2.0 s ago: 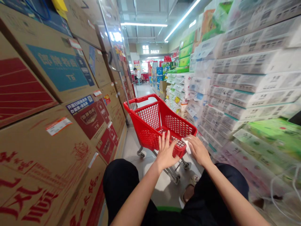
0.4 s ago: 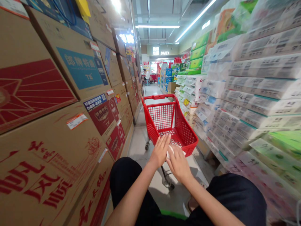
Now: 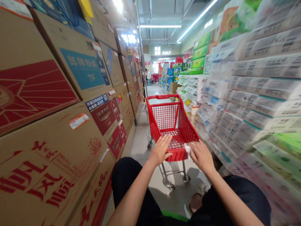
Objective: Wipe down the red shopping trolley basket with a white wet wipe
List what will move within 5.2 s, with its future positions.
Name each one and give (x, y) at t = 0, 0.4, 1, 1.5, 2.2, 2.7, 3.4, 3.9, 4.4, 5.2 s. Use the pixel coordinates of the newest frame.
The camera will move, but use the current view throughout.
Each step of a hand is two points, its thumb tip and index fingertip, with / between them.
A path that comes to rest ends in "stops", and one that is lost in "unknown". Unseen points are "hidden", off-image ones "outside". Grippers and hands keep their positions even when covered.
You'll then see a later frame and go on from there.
white wet wipe: (188, 149) (173, 151) (185, 146) (199, 144) (187, 145) (183, 148) (171, 155) (175, 146) (176, 142) (178, 144)
left hand: (171, 153)/(172, 137) (171, 152)/(174, 137) (174, 152)/(177, 137) (174, 153)/(176, 137) (169, 152)/(173, 137) (169, 159)/(176, 145) (165, 154)/(163, 140) (164, 154)/(166, 142) (161, 156)/(165, 143) (162, 157)/(167, 145)
right hand: (189, 150)/(185, 145) (174, 156)/(170, 147) (178, 157)/(174, 145) (197, 152)/(190, 143) (194, 153)/(186, 142) (192, 154)/(182, 145) (178, 164)/(168, 154) (180, 154)/(171, 145) (181, 151)/(173, 143) (178, 149)/(173, 140)

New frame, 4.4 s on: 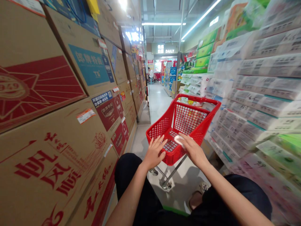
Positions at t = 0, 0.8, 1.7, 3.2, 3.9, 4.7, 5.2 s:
white wet wipe: (179, 140) (181, 142) (178, 142) (171, 140) (176, 138) (172, 144) (178, 139)
left hand: (163, 152)/(168, 140) (164, 154)/(169, 142) (164, 155)/(162, 138) (170, 153)/(164, 133) (171, 155)/(167, 135) stops
right hand: (184, 148)/(176, 140) (181, 146)/(176, 137) (174, 146)/(171, 143) (170, 148)/(167, 136) (173, 147)/(171, 134) (168, 154)/(167, 140) (172, 147)/(172, 136)

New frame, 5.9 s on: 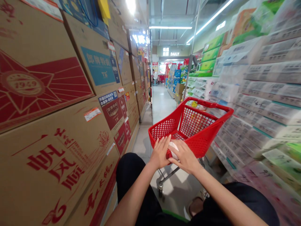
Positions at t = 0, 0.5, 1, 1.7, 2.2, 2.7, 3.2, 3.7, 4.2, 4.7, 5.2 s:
red shopping trolley: (187, 130) (187, 130) (188, 130) (189, 130) (188, 130) (189, 130) (193, 133) (194, 132) (193, 132) (193, 132) (195, 133)
white wet wipe: (174, 148) (173, 148) (179, 143) (173, 146) (178, 143) (185, 143) (176, 145) (179, 143) (188, 141) (188, 142) (179, 146)
right hand: (170, 159)/(168, 145) (166, 162)/(167, 145) (172, 151)/(176, 141) (168, 154)/(169, 144) (172, 151)/(174, 141) (180, 149)/(180, 141) (170, 158)/(171, 140) (173, 157)/(175, 139) (181, 149)/(184, 138) (184, 149)/(183, 138) (178, 153)/(177, 142)

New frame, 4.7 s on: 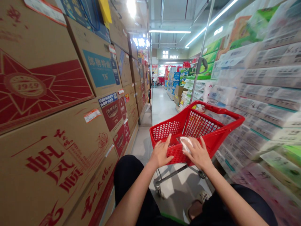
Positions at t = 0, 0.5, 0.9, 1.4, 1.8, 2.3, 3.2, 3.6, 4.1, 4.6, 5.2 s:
white wet wipe: (186, 144) (177, 147) (182, 144) (191, 142) (190, 144) (182, 145) (187, 140) (193, 139) (199, 138) (210, 138) (218, 137)
left hand: (173, 157)/(170, 136) (171, 156)/(170, 135) (171, 153)/(170, 134) (172, 156)/(174, 138) (168, 155)/(170, 139) (178, 155)/(179, 138) (181, 148)/(181, 133) (184, 152)/(183, 136) (195, 149)/(193, 134) (194, 152)/(195, 136) (194, 153)/(195, 136)
right hand: (183, 151)/(181, 140) (177, 155)/(175, 143) (175, 152)/(179, 140) (187, 148)/(188, 137) (189, 149)/(187, 140) (184, 153)/(182, 140) (189, 143)/(186, 133) (194, 146)/(194, 135) (199, 144)/(198, 134) (212, 144)/(210, 133) (218, 142)/(215, 131)

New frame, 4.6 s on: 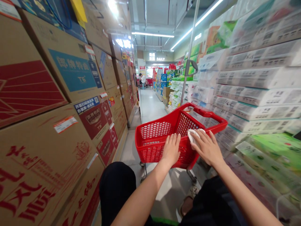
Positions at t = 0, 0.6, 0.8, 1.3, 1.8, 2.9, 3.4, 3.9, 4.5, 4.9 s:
white wet wipe: (193, 136) (200, 134) (193, 135) (186, 138) (183, 139) (192, 137) (193, 138) (192, 137) stops
left hand: (180, 151)/(180, 135) (181, 152)/(180, 136) (180, 152)/(180, 136) (180, 153)/(180, 136) (180, 153)/(179, 136) (183, 158)/(183, 138) (180, 156)/(181, 140) stops
right hand: (195, 142)/(193, 131) (200, 139)/(197, 129) (192, 142)/(192, 131) (187, 144)/(186, 133) (183, 146)/(182, 134) (192, 143)/(190, 132) (193, 142)/(190, 131) (191, 142)/(188, 132) (187, 145)/(187, 134) (189, 144)/(187, 133)

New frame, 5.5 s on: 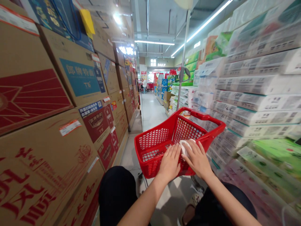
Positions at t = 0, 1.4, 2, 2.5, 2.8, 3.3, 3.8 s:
white wet wipe: (185, 146) (191, 143) (183, 148) (181, 148) (187, 147) (184, 148) (178, 151)
left hand: (180, 163)/(181, 146) (172, 165)/(176, 149) (172, 164)/(173, 149) stops
right hand: (186, 153)/(185, 141) (189, 151)/(188, 141) (182, 156)/(182, 144) (181, 157)/(181, 145) (186, 153)/(184, 142) (183, 155)/(181, 143) (176, 157)/(176, 146)

